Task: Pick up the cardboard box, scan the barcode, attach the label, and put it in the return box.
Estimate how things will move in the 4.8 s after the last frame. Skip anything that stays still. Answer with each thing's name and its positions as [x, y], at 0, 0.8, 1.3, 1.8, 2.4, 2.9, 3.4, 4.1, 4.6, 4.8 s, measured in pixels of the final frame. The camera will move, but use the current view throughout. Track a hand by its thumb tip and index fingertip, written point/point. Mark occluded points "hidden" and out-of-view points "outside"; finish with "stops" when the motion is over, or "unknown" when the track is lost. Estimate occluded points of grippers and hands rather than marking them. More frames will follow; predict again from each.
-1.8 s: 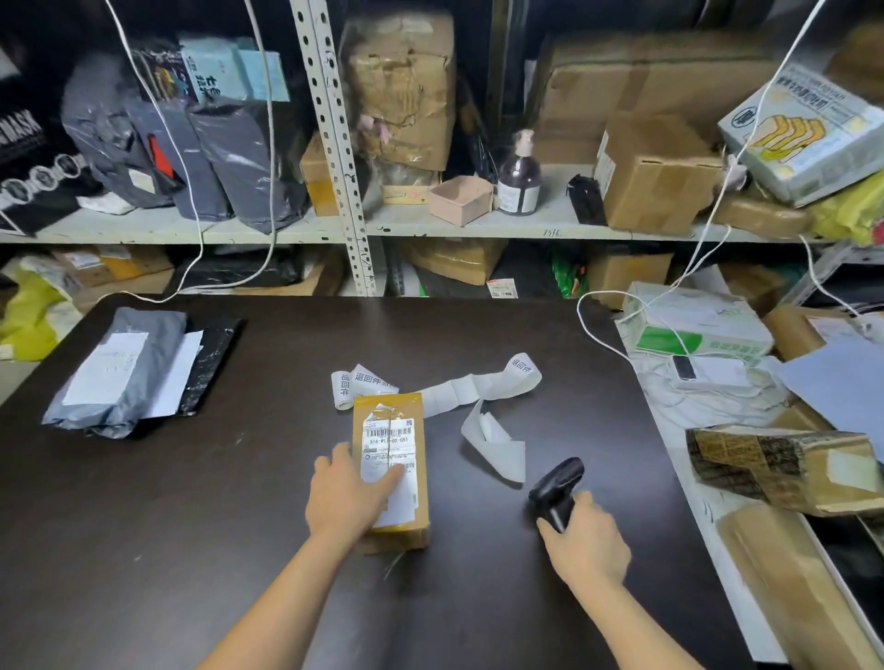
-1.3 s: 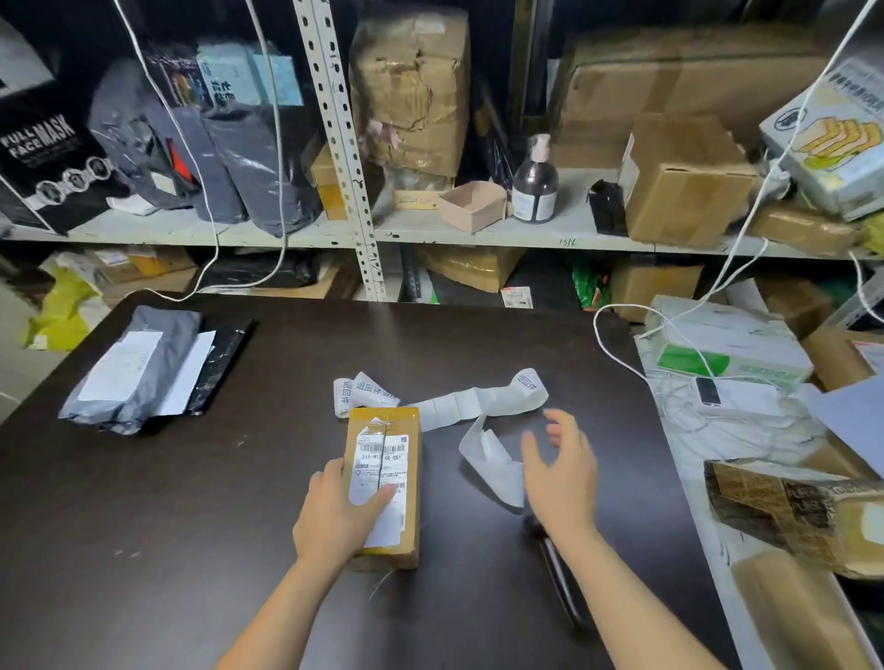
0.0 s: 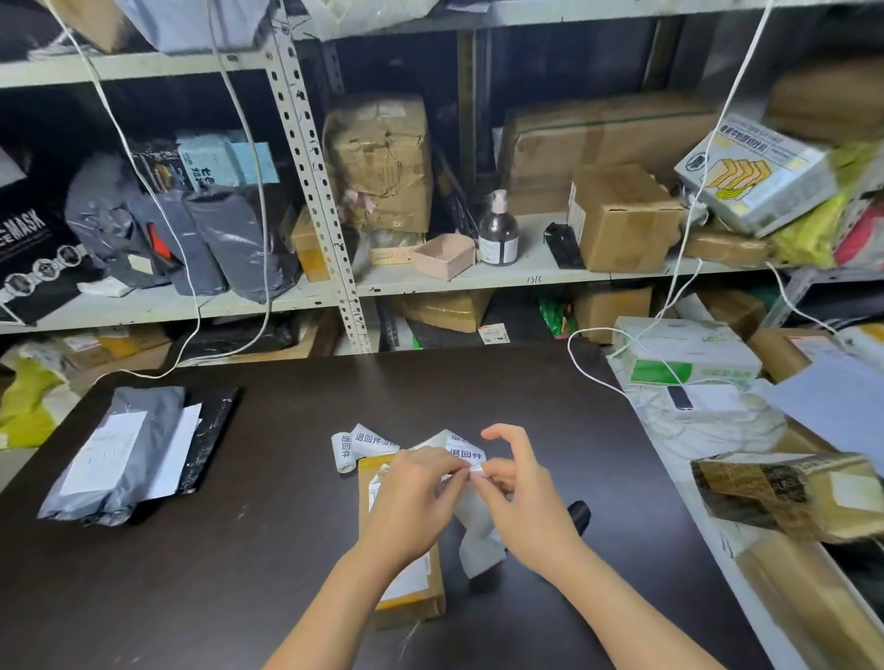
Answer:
small cardboard box with yellow tape: [403, 553] [403, 553] [403, 553] [403, 553] [351, 557] outside hidden outside outside outside
white strip of return labels: [445, 443] [493, 413] stops
white return label sticker: [464, 452] [407, 470] [396, 525] [408, 546] [375, 573] outside hidden outside outside outside
left hand: [465, 466]/[474, 477] [389, 480]/[399, 475] [369, 508]/[358, 493] [383, 572]/[381, 562] [339, 582]/[344, 557] outside unknown
right hand: [474, 471]/[477, 438] [406, 460]/[427, 451] [406, 518]/[417, 492] [397, 541]/[401, 538] [382, 562]/[365, 549] outside unknown

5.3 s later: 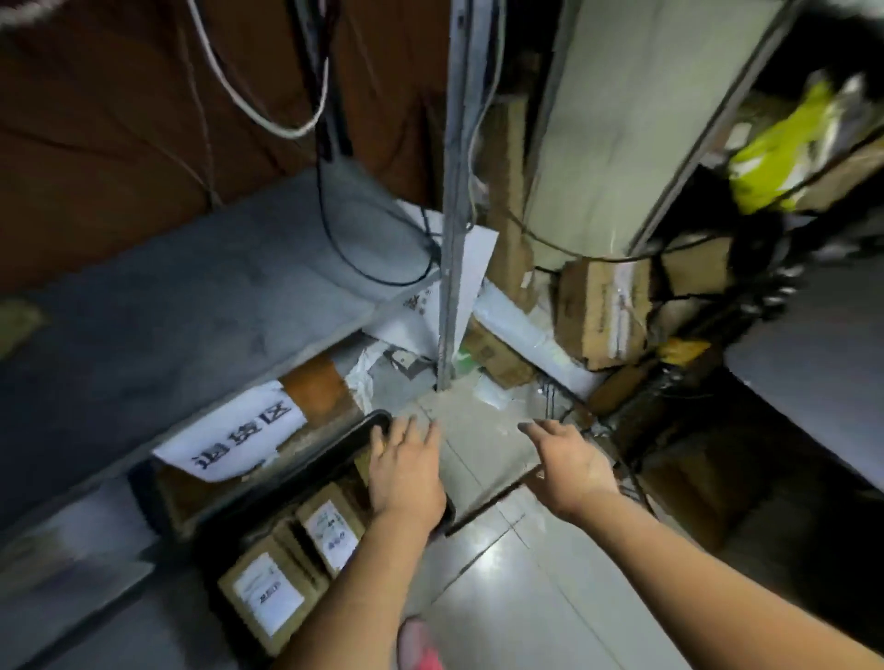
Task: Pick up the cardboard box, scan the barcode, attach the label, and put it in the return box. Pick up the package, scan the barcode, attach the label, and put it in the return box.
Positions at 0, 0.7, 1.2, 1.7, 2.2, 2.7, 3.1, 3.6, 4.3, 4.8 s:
left hand: [431, 466]/[432, 412] outside outside outside outside outside outside outside outside outside
right hand: [522, 470]/[518, 416] outside outside outside outside outside outside outside unknown

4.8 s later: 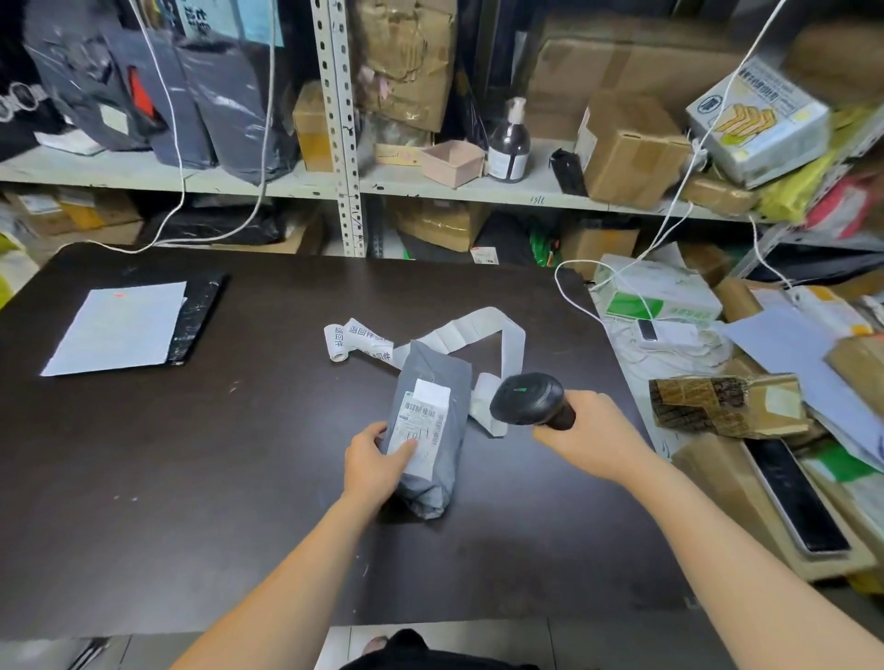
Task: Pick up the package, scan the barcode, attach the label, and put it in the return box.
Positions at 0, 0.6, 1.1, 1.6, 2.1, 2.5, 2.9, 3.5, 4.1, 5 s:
black barcode scanner: [544, 406] [544, 443] [554, 455] stops
white strip of return labels: [477, 325] [477, 325] [477, 325] [464, 327] [448, 342] [463, 370] [448, 374] [476, 335] stops
white return label sticker: hidden hidden hidden [489, 312] [471, 328] [472, 337] [458, 338] [459, 360] [450, 419] [432, 467]
left hand: [413, 444]/[405, 432] [412, 427]/[394, 417] [411, 399]/[393, 390] [424, 373]/[412, 341] [487, 342]/[484, 341] [479, 355]/[475, 344] [457, 342]/[451, 334] [451, 347]/[439, 363] [433, 420]/[428, 402] [412, 472]/[421, 466]
right hand: [541, 428]/[555, 433] [536, 457]/[554, 449] [553, 364]/[557, 359] [496, 332]/[492, 325] [495, 349]/[477, 352] [493, 353]/[474, 355] [485, 356]/[483, 372] [469, 335]/[473, 343] [462, 418]/[470, 395] [445, 464]/[440, 467]

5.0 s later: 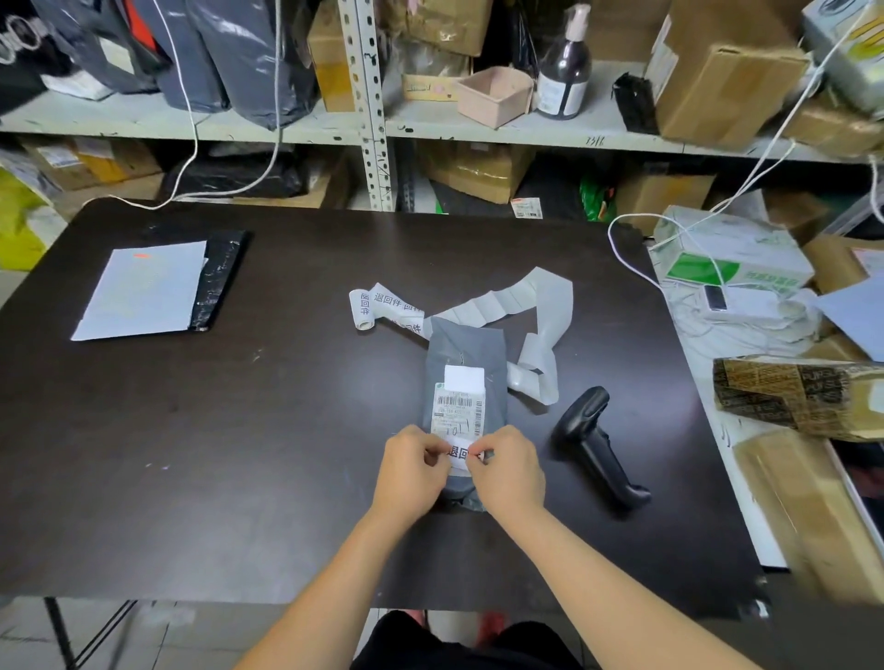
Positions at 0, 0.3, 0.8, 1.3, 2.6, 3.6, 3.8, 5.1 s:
gray plastic mailer package: [464, 412] [464, 411] [462, 412] [339, 468] outside outside outside hidden
white return label sticker: [461, 453] [464, 455] [464, 447] [353, 504] outside outside hidden hidden
left hand: [440, 458]/[450, 452] [453, 448]/[421, 440] [434, 446]/[434, 409] [320, 519]/[306, 473] outside outside outside outside
right hand: [475, 450]/[470, 453] [479, 454]/[481, 457] [493, 433]/[491, 403] [389, 474]/[374, 432] outside outside outside [38, 536]/[59, 473]

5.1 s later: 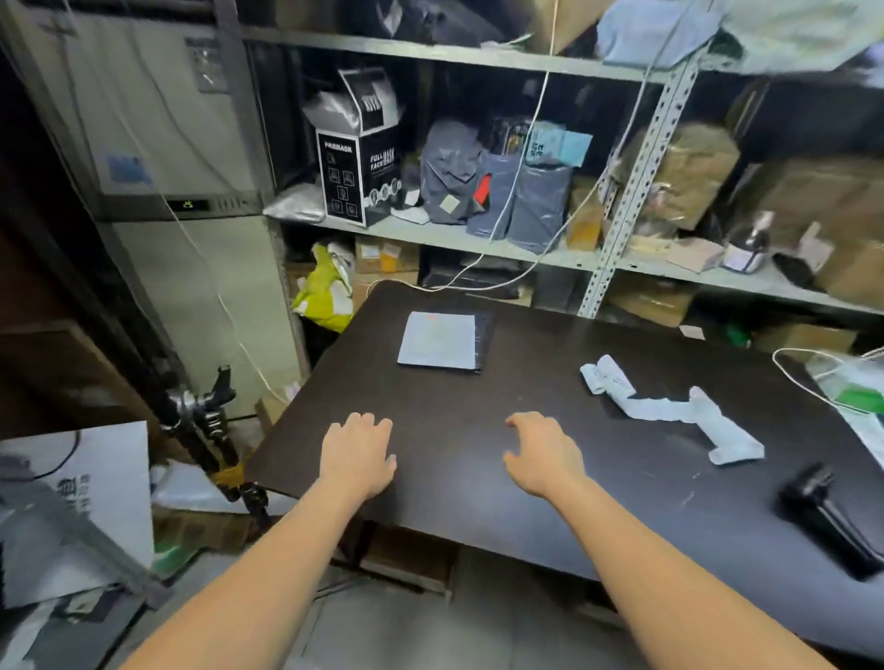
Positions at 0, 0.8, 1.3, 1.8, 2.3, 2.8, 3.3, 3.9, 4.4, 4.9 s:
black barcode scanner: [826, 518] [826, 518] [826, 518] [826, 518] [809, 495] [794, 464] [781, 443] [799, 445] [806, 492] [818, 480]
white padded envelope: [439, 340] [439, 336] [473, 332] [615, 411] [672, 468] [666, 455] [644, 445] [652, 457] [666, 475] [665, 475]
left hand: [395, 448]/[384, 425] [419, 346]/[391, 345] [448, 348]/[440, 341] [600, 413]/[594, 399] [664, 483]/[649, 470] [655, 464]/[644, 443] [627, 441]/[624, 422] [635, 457]/[625, 440] [638, 460]/[630, 449] [643, 429]/[638, 417]
right hand: [511, 447]/[509, 416] [470, 350]/[477, 352] [504, 352]/[507, 348] [661, 441]/[661, 438] [820, 506]/[840, 489] [810, 481]/[820, 477] [787, 454]/[807, 460] [799, 464]/[807, 466] [806, 512]/[816, 500] [715, 399]/[709, 392]

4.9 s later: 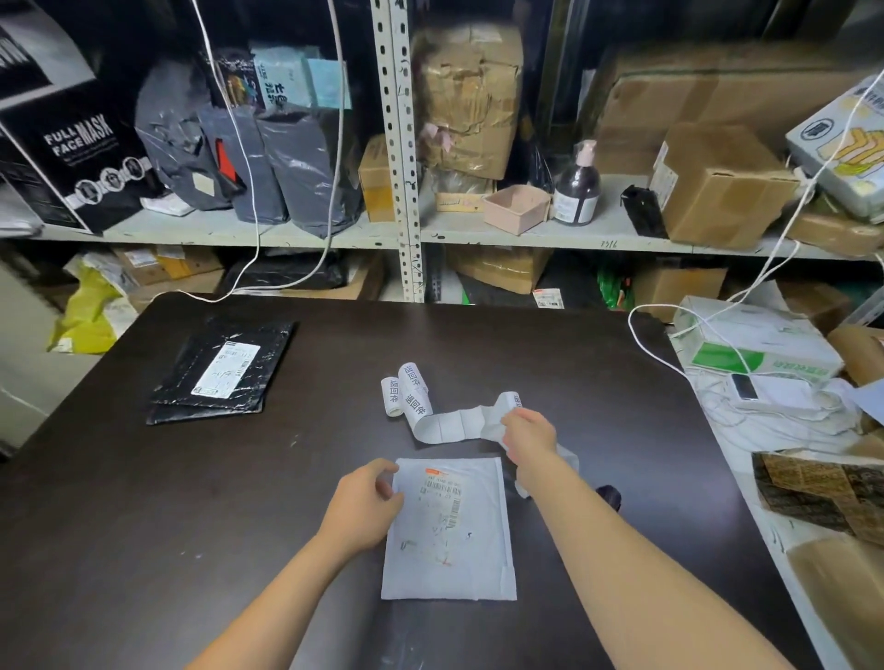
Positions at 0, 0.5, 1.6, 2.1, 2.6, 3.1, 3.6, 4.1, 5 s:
white strip of return labels: [481, 421] [463, 420] [480, 417] [495, 409] [495, 409] [495, 409] [495, 409] [495, 409] hidden
white padded envelope: [449, 529] [449, 529] [449, 529] [449, 529] [449, 529] [449, 529] [448, 535] [404, 598] outside
white return label sticker: [510, 402] [492, 397] [452, 422] [437, 445] [425, 526] [428, 553] [433, 563] [378, 646] outside
left hand: [395, 492]/[398, 469] [410, 457]/[413, 438] [437, 417]/[444, 429] [425, 453]/[418, 447] [407, 517]/[406, 507] [417, 548]/[414, 556] [397, 556]/[393, 520] [359, 646]/[351, 632] outside
right hand: [504, 422]/[504, 409] [489, 416]/[495, 409] [527, 452]/[522, 441] [446, 431]/[467, 419] [444, 531]/[457, 512] [439, 554]/[431, 576] [476, 559]/[501, 527] [440, 631]/[440, 584] outside

